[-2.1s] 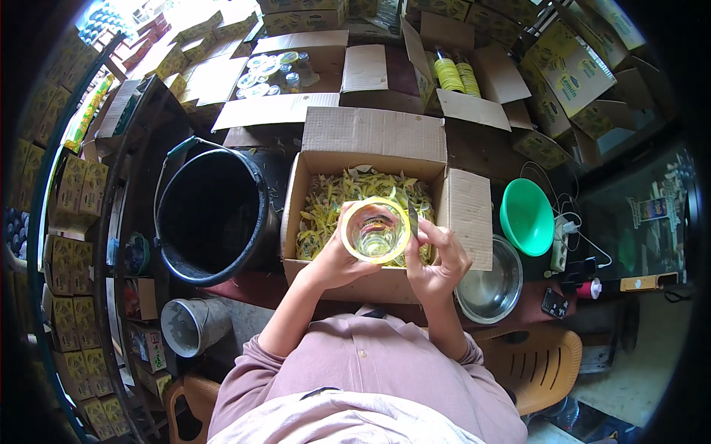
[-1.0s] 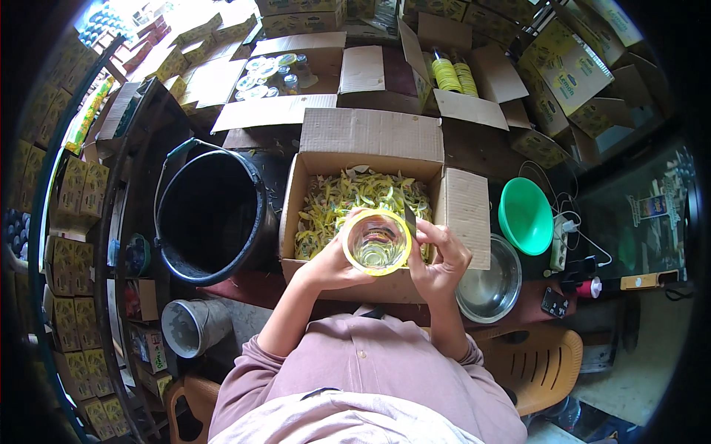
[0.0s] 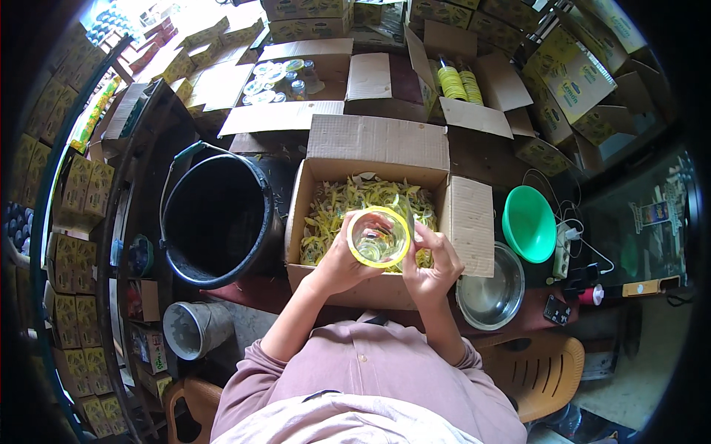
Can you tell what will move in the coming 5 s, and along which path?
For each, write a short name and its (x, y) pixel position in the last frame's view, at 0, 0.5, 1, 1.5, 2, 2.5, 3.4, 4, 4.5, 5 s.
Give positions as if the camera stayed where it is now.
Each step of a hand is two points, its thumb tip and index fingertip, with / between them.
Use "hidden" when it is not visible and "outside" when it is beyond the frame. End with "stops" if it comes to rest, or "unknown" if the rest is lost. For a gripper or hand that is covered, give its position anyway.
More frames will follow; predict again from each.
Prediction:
thin yellow lid strip: hidden hidden hidden hidden hidden hidden (405, 283) (416, 282) (422, 274) (413, 260)
left hand: (390, 264)/(379, 217) (386, 268)/(383, 219) (379, 276)/(383, 225) (394, 271)/(378, 212) (392, 257)/(373, 207) (388, 258)/(375, 207) (392, 273)/(392, 222) (385, 280)/(392, 226) (394, 275)/(389, 215) (391, 263)/(385, 212)

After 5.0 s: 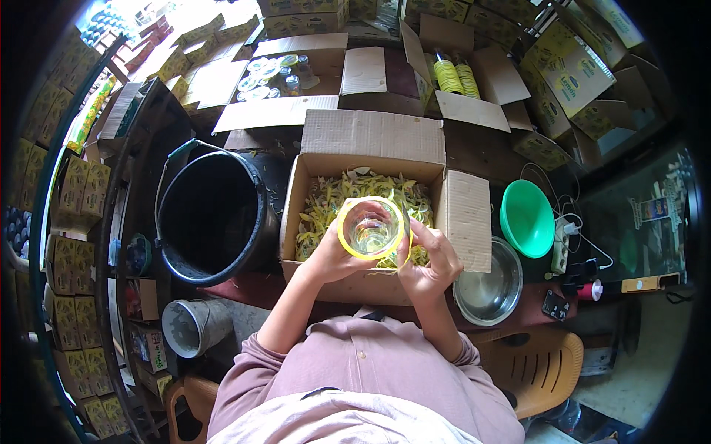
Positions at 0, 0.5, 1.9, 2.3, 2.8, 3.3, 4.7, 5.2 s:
flat metal blade: (407, 223) (408, 223) (406, 220) (406, 220) (416, 216) (402, 225) (427, 211) (403, 223)
left hand: (385, 258)/(379, 207) (383, 264)/(381, 212) (388, 267)/(382, 210) (387, 272)/(384, 213) (386, 254)/(374, 206) (391, 258)/(373, 204) (379, 256)/(366, 200) (383, 265)/(373, 204)
right hand: (404, 237)/(411, 220) (404, 237)/(414, 220) (402, 239)/(412, 218) (404, 240)/(411, 220) (411, 233)/(422, 212) (398, 243)/(408, 221) (434, 228)/(433, 206) (405, 235)/(409, 221)

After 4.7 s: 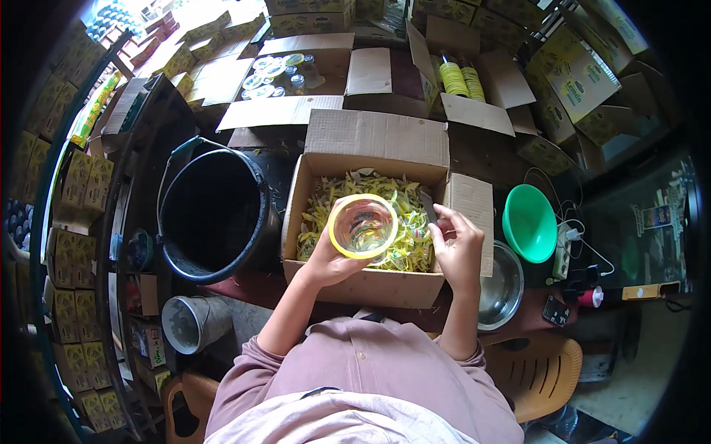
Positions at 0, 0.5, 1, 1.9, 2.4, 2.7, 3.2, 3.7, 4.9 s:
clear plastic cup with yellow rim: (364, 228) (367, 233) (372, 239) (368, 240) (368, 243) (370, 246) (372, 247) (372, 247) (293, 199)
flat metal blade: (430, 213) (406, 225) (408, 222) (412, 236) (403, 235) (405, 228) (410, 233) (408, 234) (447, 267)
left hand: (380, 257)/(368, 201) (384, 266)/(375, 205) (384, 274)/(381, 213) (379, 267)/(377, 212) (380, 276)/(372, 211) (381, 284)/(383, 221) (381, 284)/(383, 219) (379, 287)/(385, 220) (258, 189)/(279, 167)
right hand: (436, 230)/(435, 209) (407, 238)/(411, 223) (409, 237)/(413, 221) (408, 248)/(418, 236) (402, 251)/(408, 238) (406, 245)/(411, 232) (407, 248)/(414, 235) (408, 250)/(414, 236) (444, 266)/(462, 251)

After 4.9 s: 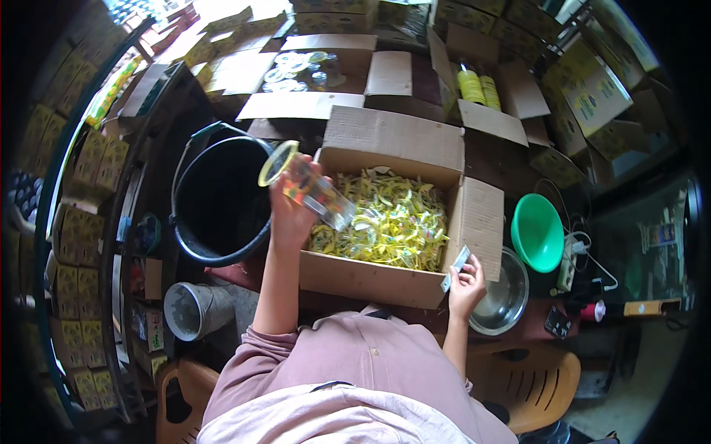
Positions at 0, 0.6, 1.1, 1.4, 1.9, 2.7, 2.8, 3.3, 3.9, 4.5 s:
clear plastic cup with yellow rim: (309, 190) (246, 202) (242, 208) (252, 207) (262, 210) (439, 112) (429, 124) (404, 113) (404, 113) hidden
left hand: (276, 176)/(298, 157) (225, 205)/(242, 189) (220, 209)/(249, 197) (182, 233)/(181, 228) (197, 226)/(173, 225) (248, 226)/(239, 216) (250, 231)/(241, 221) (252, 234)/(242, 225) (249, 226)/(239, 215) (249, 224)/(238, 213)
right hand: (452, 268)/(471, 254) (378, 236)/(398, 208) (238, 215)/(243, 186) (247, 229)/(249, 201) (268, 219)/(273, 189) (441, 113)/(454, 106) (433, 120)/(443, 112) (415, 85)/(415, 72) (337, 95)/(333, 86) (323, 95)/(329, 73)

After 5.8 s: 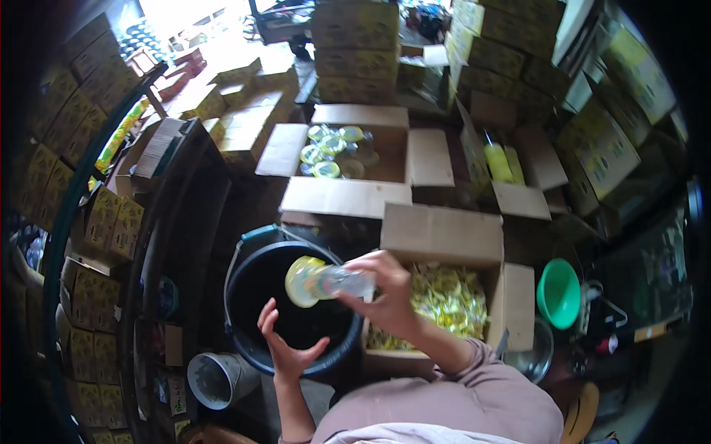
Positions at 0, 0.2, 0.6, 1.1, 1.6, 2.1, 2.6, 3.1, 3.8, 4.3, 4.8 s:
flat metal blade: (502, 344) (502, 344) (504, 340) (505, 336) (434, 304) (282, 324) (284, 326) (305, 331) (292, 319) (279, 321) (277, 322)
plastic cup with yellow Lemon lid: (329, 282) (321, 334) (280, 316) (284, 320) (288, 323) (287, 323) (290, 325) (291, 323) (281, 327) stops
left hand: (326, 336)/(279, 310) (324, 333)/(306, 311) (307, 327)/(291, 309) (260, 314)/(284, 302) (268, 314)/(293, 305) (269, 319)/(287, 306) (270, 320)/(291, 307) (269, 319)/(292, 307) (265, 323)/(281, 307) (267, 328)/(278, 310) (267, 331)/(277, 311)
right hand: (344, 290)/(350, 264) (326, 356)/(322, 324) (479, 335)/(488, 333) (504, 337)/(518, 334) (431, 313)/(435, 299) (310, 337)/(285, 322) (312, 338)/(287, 326) (332, 345)/(312, 330) (315, 330)/(295, 316) (299, 335)/(285, 318) (296, 338)/(284, 321)

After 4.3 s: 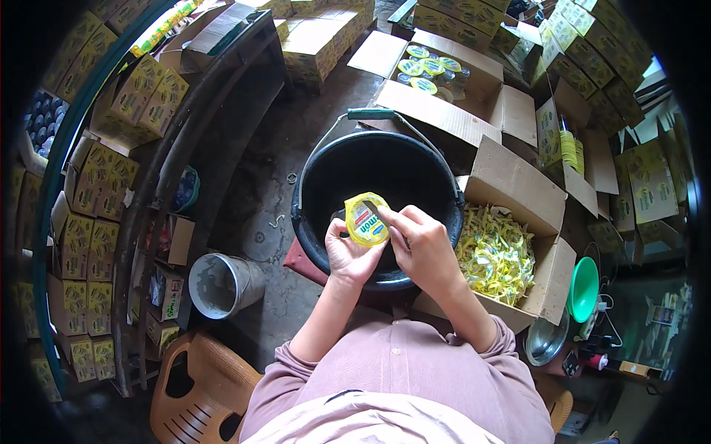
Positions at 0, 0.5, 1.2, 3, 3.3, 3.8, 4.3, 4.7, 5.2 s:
flat metal blade: (378, 212) (374, 213) (373, 210) (438, 230) (422, 214) (429, 202) (435, 196) (450, 188) (441, 202)
plastic cup with yellow Lemon lid: (366, 220) (366, 220) (367, 220) (371, 196) (372, 200) (379, 203) (395, 230) (391, 211) (395, 216)
left hand: (342, 223)/(362, 203) (342, 225)/(362, 204) (342, 225)/(362, 204) (395, 212)/(351, 186) (402, 215)/(359, 187) (400, 217)/(367, 186) (387, 206)/(384, 198) (408, 215)/(386, 190) (402, 225)/(400, 196)
right hand: (395, 235)/(385, 210) (390, 238)/(382, 214) (390, 236)/(379, 211) (438, 234)/(437, 214) (429, 214)/(423, 197) (435, 204)/(428, 184) (439, 200)/(435, 170) (453, 192)/(449, 170) (454, 212)/(448, 203)

